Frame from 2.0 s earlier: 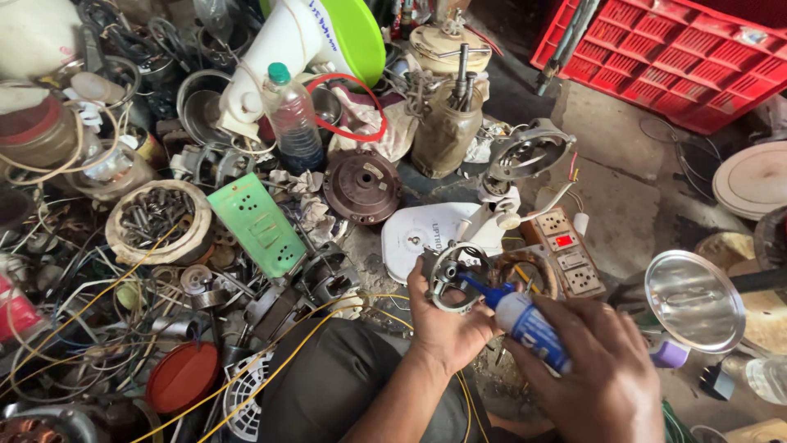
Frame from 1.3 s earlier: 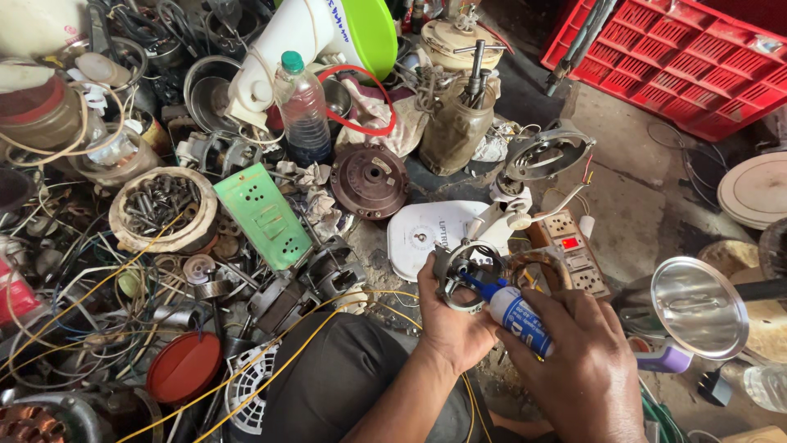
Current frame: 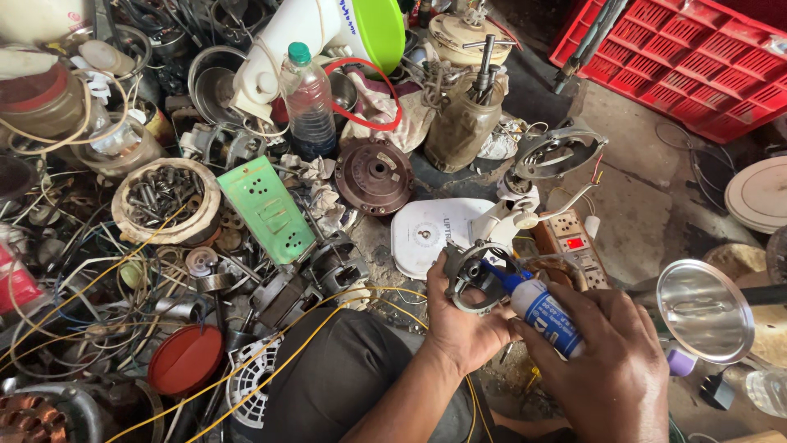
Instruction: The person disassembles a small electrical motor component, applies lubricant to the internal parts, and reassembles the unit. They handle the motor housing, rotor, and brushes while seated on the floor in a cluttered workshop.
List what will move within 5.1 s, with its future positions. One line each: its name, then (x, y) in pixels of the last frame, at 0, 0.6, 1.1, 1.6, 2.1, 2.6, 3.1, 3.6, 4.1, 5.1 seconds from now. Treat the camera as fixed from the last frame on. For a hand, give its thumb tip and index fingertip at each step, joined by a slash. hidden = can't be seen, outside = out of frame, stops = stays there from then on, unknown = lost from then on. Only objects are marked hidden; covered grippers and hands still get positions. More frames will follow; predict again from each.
white oil bottle with blue nozzle: (542, 314) (659, 330) (572, 315) (566, 319) stops
motor rotor with long steel shaft: hidden hidden (517, 337) (573, 347) (697, 368) (497, 303) (491, 294) (489, 287) stops
motor stator with copper windings: (552, 277) (535, 282) (531, 285) (534, 288) (541, 284) (546, 277) (544, 273) (544, 272) (543, 271) (537, 272)
left hand: (435, 257)/(505, 260) (431, 253)/(508, 255) (423, 261)/(502, 258) (431, 257)/(508, 255) (429, 255)/(503, 250) (428, 256)/(498, 258) (432, 257)/(493, 257) (433, 256)/(494, 264) (431, 262)/(489, 271) (431, 264)/(488, 262)
right hand: (519, 326)/(551, 285) (633, 335)/(678, 323) (553, 322)/(582, 319) (507, 323)/(530, 320) (689, 385)/(715, 333) (483, 329)/(516, 273) (486, 325)/(507, 273) (473, 305)/(516, 277) (477, 305)/(513, 275) (474, 314)/(511, 280)

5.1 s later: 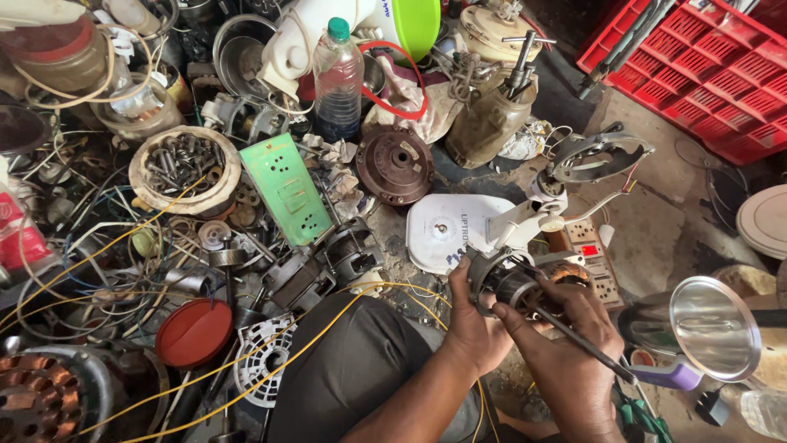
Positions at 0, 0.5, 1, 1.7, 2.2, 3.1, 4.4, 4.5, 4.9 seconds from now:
grey motor end housing with white gearbox: (498, 278) (496, 278) (475, 287) (508, 313) (511, 312) (508, 308) (505, 312) (503, 308) (500, 309)
motor rotor with long steel shaft: (518, 288) (517, 289) (498, 299) (532, 340) (530, 342) (532, 336) (532, 338) (519, 332) (521, 332)
motor stator with copper windings: (562, 277) (558, 278) (576, 325) (607, 407) stops
left hand: (457, 259)/(514, 263) (457, 259)/(516, 263) (444, 267)/(497, 272) (485, 288)/(513, 287) (492, 282)/(540, 309) (481, 279)/(534, 296) (477, 283)/(537, 304) (473, 285)/(528, 298) (469, 285)/(522, 298)
right hand: (502, 313)/(543, 283) (503, 314)/(536, 278) (483, 320)/(521, 305) (511, 365)/(548, 322) (536, 335)/(503, 363) (537, 326)/(514, 361) (548, 326)/(516, 358) (528, 334)/(508, 355) (533, 322)/(506, 350)

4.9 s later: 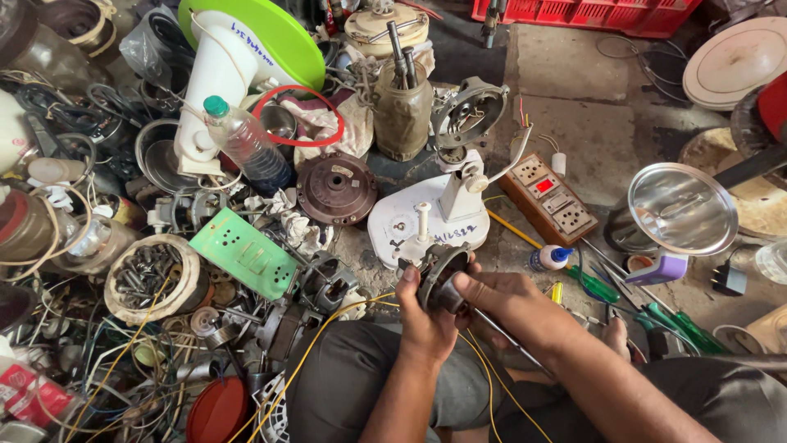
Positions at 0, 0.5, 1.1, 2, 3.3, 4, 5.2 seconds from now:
grey motor end housing with white gearbox: (441, 276) (444, 277) (435, 281) (441, 277) (423, 271) (433, 268) (429, 259)
motor rotor with long steel shaft: (453, 292) (456, 295) (446, 294) (450, 292) (440, 276) (447, 287) (434, 264)
left hand: (404, 268)/(458, 257) (411, 266)/(463, 252) (397, 259)/(430, 253) (409, 258)/(432, 256) (388, 262)/(411, 247) (391, 257)/(401, 243) (400, 257)/(435, 253)
right hand: (459, 279)/(456, 310) (468, 270)/(457, 303) (449, 282)/(446, 310) (453, 269)/(460, 310) (516, 308)/(520, 296) (437, 313)/(469, 234) (450, 260)/(457, 244)

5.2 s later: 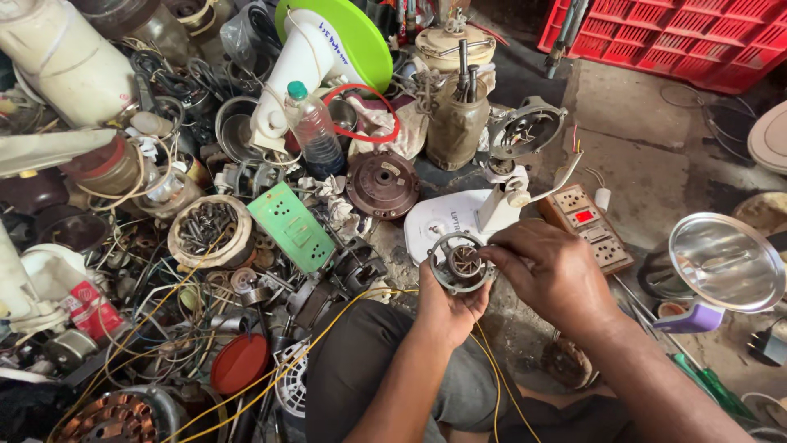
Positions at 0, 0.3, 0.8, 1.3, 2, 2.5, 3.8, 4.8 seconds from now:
grey motor end housing with white gearbox: (460, 261) (465, 267) (458, 284) (463, 267) (464, 270) (464, 270) (464, 270) (455, 253)
motor rotor with long steel shaft: (466, 262) (470, 273) (473, 281) (467, 267) (470, 271) (468, 268) (471, 264) (473, 259)
motor stator with copper windings: (569, 362) (569, 362) (569, 362) (569, 362) (569, 362) (569, 362) (566, 354) (615, 298)
left hand: (432, 254)/(467, 257) (431, 260)/(470, 260) (437, 262)/(471, 267) (430, 258)/(469, 263) (431, 257)/(469, 265) (433, 260)/(466, 265) (433, 260)/(469, 264) (443, 256)/(434, 248)
right hand: (485, 253)/(494, 240) (456, 301)/(470, 216) (453, 270)/(444, 254) (530, 280)/(550, 246) (488, 262)/(526, 273) (489, 270)/(510, 259) (568, 363)/(587, 335) (639, 305)/(621, 289)

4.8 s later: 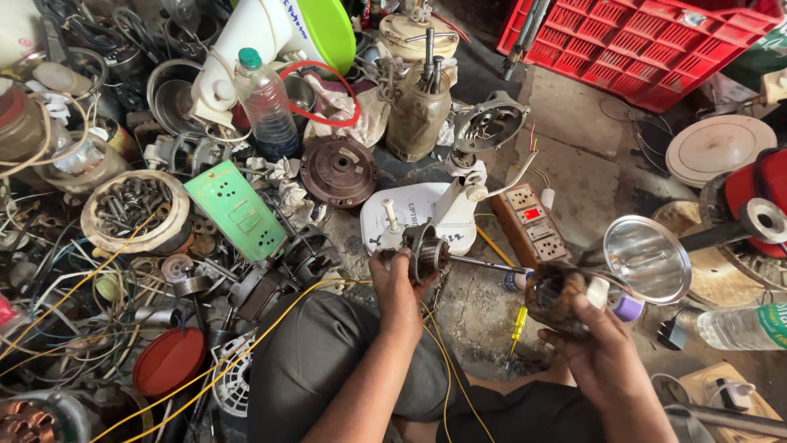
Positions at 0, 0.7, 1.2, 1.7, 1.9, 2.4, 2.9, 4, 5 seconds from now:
grey motor end housing with white gearbox: (414, 249) (417, 246) (440, 279) (434, 273) (439, 269) (418, 265) (430, 267) (440, 279) (451, 287)
motor rotor with long steel shaft: (432, 255) (442, 257) (451, 292) (448, 295) (450, 298) (439, 279) (456, 282) (452, 303) (465, 312)
motor stator with copper windings: (562, 297) (564, 276) (571, 275) (504, 279) (498, 278) (543, 313) (506, 305) (445, 317) (457, 320)
left hand: (403, 251)/(392, 243) (419, 252)/(387, 234) (417, 270)/(424, 268) (426, 264)/(405, 251) (428, 264)/(402, 248) (414, 260)/(388, 251) (429, 268)/(403, 256) (420, 272)/(448, 276) (436, 279)/(464, 283)
right hand: (583, 303)/(566, 288) (536, 292)/(583, 266) (547, 289)/(582, 268) (495, 312)/(516, 261) (502, 303)/(521, 264) (571, 311)/(554, 303) (521, 312)/(517, 304) (538, 310)/(526, 274) (461, 279)/(468, 283)

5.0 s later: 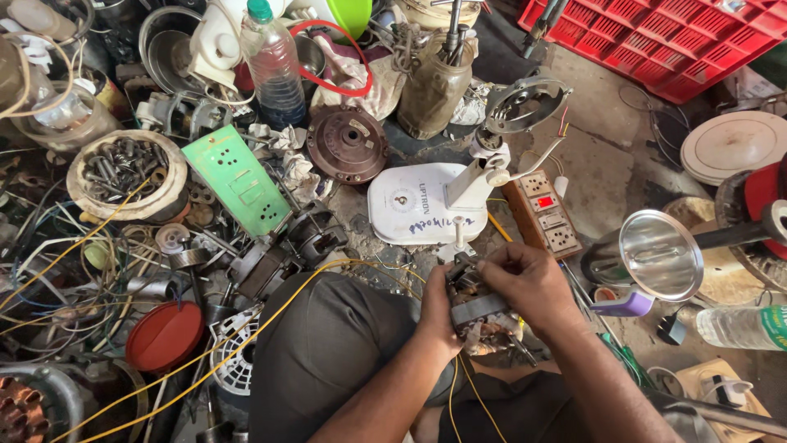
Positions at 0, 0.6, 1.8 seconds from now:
left hand: (448, 264)/(477, 270) (442, 264)/(450, 260) (445, 266)/(453, 264)
right hand: (479, 266)/(485, 271) (495, 271)/(487, 277) (486, 273)/(496, 272)

